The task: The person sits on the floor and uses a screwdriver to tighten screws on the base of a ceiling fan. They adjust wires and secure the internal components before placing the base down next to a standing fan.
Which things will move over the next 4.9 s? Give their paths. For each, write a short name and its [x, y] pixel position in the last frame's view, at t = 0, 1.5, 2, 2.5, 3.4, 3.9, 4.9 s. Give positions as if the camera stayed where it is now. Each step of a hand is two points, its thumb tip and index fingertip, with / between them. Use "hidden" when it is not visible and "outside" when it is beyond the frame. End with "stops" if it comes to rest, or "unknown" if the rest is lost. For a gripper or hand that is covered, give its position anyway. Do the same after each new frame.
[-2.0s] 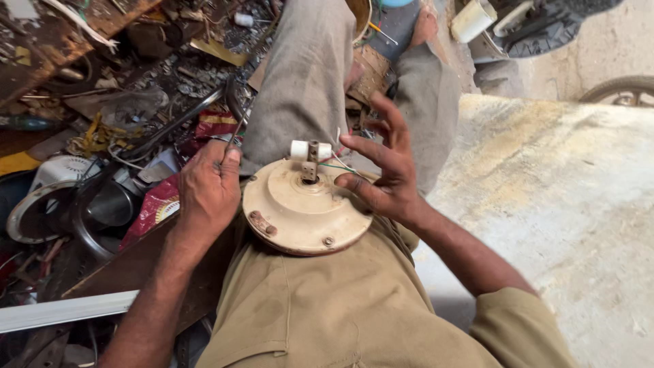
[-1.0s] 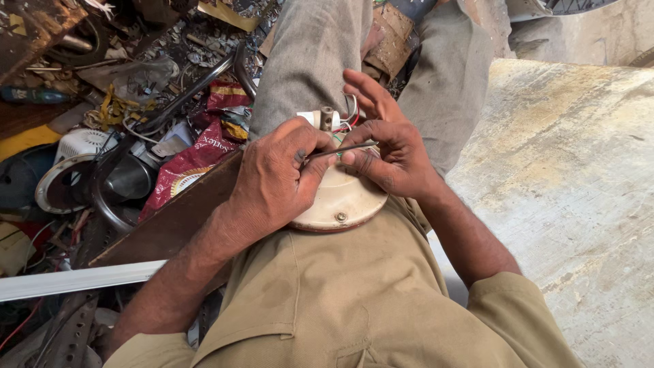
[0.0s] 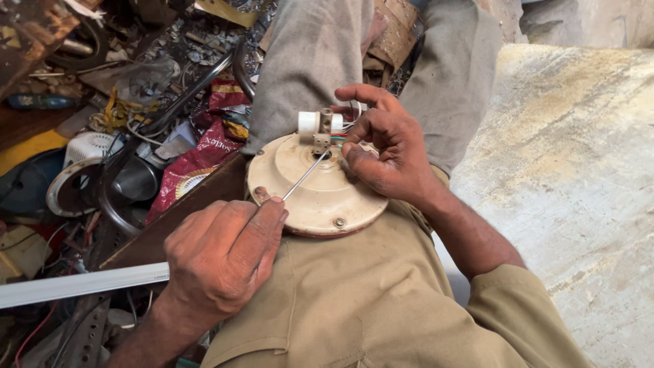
blue-handled screwdriver: [288, 194] [313, 187] [310, 190] [312, 185] [307, 188] stops
cream ceiling fan motor with wires: [318, 182] [332, 181] stops
left hand: [280, 219]/[277, 206] [313, 222]/[302, 195] [302, 225]/[306, 196] [301, 235]/[307, 195] [298, 226]/[297, 198] [311, 223]/[318, 186] [287, 233]/[288, 199]
right hand: [353, 150]/[352, 148] [354, 151]/[364, 145] [346, 155]/[353, 147] [346, 157]/[348, 150] [338, 155]/[339, 147] [342, 148]/[343, 143] [343, 154]/[346, 145]

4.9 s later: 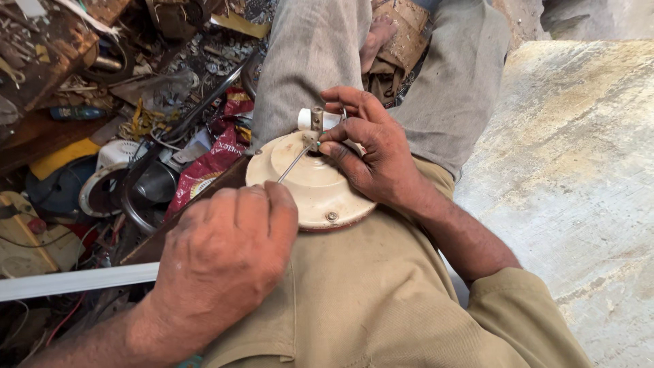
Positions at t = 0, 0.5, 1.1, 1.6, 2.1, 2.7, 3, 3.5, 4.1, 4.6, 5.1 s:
blue-handled screwdriver: [281, 179] [272, 186] [272, 193] [272, 192] [280, 188] [292, 184] [295, 185] [292, 179] [287, 187] [286, 167] [281, 170]
left hand: [261, 222]/[262, 190] [264, 220]/[260, 193] [275, 211]/[261, 197] [274, 208]/[260, 196] [286, 209]/[268, 189] [281, 229]/[293, 194] [286, 227]/[289, 199] [276, 218]/[279, 192] [280, 218]/[291, 189] [251, 208]/[243, 198] [243, 205]/[240, 202]
right hand: [324, 148]/[326, 140] [325, 149]/[325, 142] [331, 149]/[329, 140] [330, 150]/[328, 142] [329, 150]/[327, 143] [330, 154]/[326, 144] [330, 152]/[327, 142] [332, 153]/[329, 144] [325, 159]/[324, 150] [323, 158]/[321, 148] [319, 161]/[316, 152]

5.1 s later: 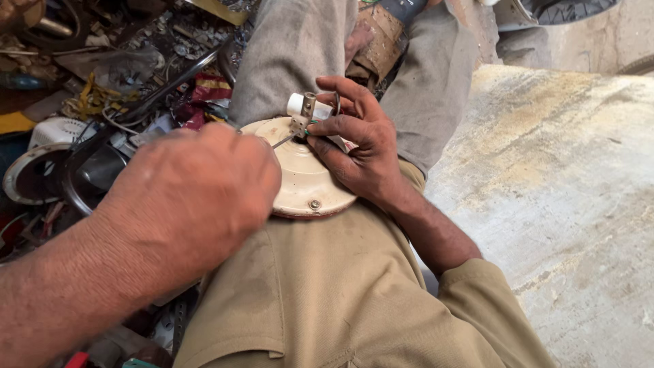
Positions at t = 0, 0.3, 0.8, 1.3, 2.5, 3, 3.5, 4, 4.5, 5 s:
blue-handled screwdriver: [275, 146] [286, 152] [279, 146] [272, 145] [285, 108] [280, 112] [304, 149] [306, 142] [298, 134] [283, 126]
cream ceiling fan motor with wires: [299, 165] [305, 167] [302, 165] [296, 167] [307, 166] [304, 166] [309, 175] [311, 171] [307, 168] [307, 165]
left hand: [231, 180]/[228, 177] [270, 193]/[281, 160] [250, 165]/[261, 143] [230, 190]/[237, 177] [301, 112]/[310, 85] [297, 124]/[308, 90] [310, 157]/[306, 148] [316, 153]/[313, 137] [306, 150]/[296, 140] [291, 143]/[283, 139]
right hand: [312, 141]/[311, 132] [314, 147]/[316, 134] [314, 143]/[315, 132] [309, 145]/[311, 135] [338, 125]/[336, 112] [326, 154]/[325, 137] [329, 159]/[327, 142] [326, 160]/[326, 141] [325, 157]/[318, 133] [325, 150]/[322, 139]

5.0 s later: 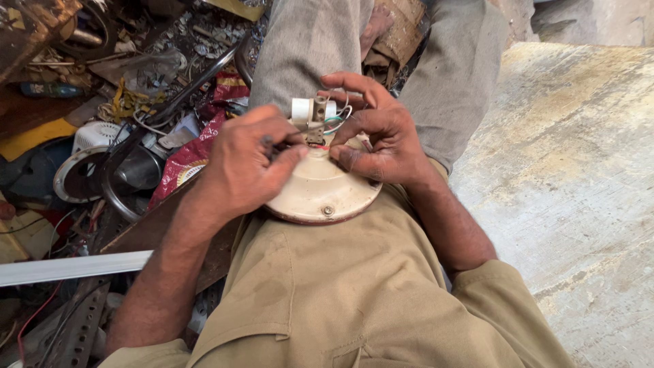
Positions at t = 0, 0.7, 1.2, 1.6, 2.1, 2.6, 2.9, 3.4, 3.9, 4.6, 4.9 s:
blue-handled screwdriver: [294, 134] [282, 185] [293, 180] [299, 176] [301, 177] [297, 176] [299, 174] [298, 174] [282, 173] [329, 154] [331, 153]
cream ceiling fan motor with wires: [319, 173] [316, 170] [319, 168] [323, 167] [326, 168] [325, 169] [326, 168] [328, 169] [331, 167] [330, 177] [330, 176]
left hand: [303, 150]/[296, 147] [264, 221]/[275, 189] [273, 217]/[284, 187] [298, 205]/[286, 179] [301, 204]/[298, 183] [299, 199]/[288, 179] [300, 204]/[289, 177] [279, 208]/[288, 182] [282, 190]/[274, 171] [320, 160]/[320, 148] [328, 161]/[326, 153]
right hand: [337, 156]/[334, 146] [351, 151]/[348, 150] [350, 147]/[349, 142] [348, 148]/[349, 140] [347, 152]/[345, 144] [345, 154]/[345, 146] [344, 149]/[344, 141] [349, 153]/[348, 145] [356, 150]/[352, 145] [349, 160]/[345, 146] [345, 158]/[343, 151]

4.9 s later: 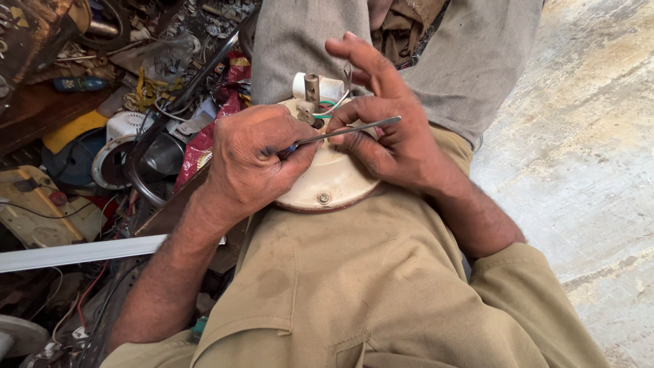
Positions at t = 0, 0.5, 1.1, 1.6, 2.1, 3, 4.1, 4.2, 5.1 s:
blue-handled screwdriver: [319, 137] [319, 137] [320, 150] [284, 104] [289, 96] [289, 95] [287, 97] stops
left hand: [317, 146]/[312, 138] [313, 143]/[313, 129] [312, 148]/[321, 130] [290, 128]/[285, 96] [302, 118]/[299, 93] [301, 118]/[297, 92] stops
right hand: [336, 142]/[334, 134] [337, 149]/[332, 126] [335, 141]/[328, 129] [340, 138]/[335, 125] [344, 122]/[342, 112] [339, 123]/[340, 112] [331, 125]/[332, 115] [330, 123]/[332, 113] [326, 123]/[327, 115]

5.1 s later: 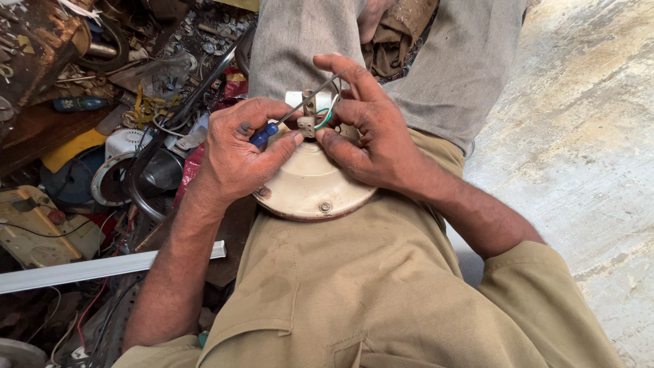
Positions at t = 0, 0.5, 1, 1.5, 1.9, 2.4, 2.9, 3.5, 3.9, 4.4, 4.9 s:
blue-handled screwdriver: [285, 117] [266, 112] [264, 185] [261, 184] [261, 184] [264, 182] [259, 192] [268, 173] [262, 166] [242, 191] [250, 190]
cream ceiling fan motor with wires: [314, 168] [310, 165] [305, 164] [305, 164] [305, 165] [306, 166] [306, 168] stops
left hand: [298, 136]/[293, 111] [276, 126]/[269, 104] [262, 216]/[254, 191] [260, 208]/[250, 191] [251, 225]/[255, 193] [261, 217]/[261, 183] [266, 224]/[271, 178] [262, 206]/[268, 173] [241, 197]/[250, 167] [235, 197]/[232, 174] [250, 210]/[240, 188]

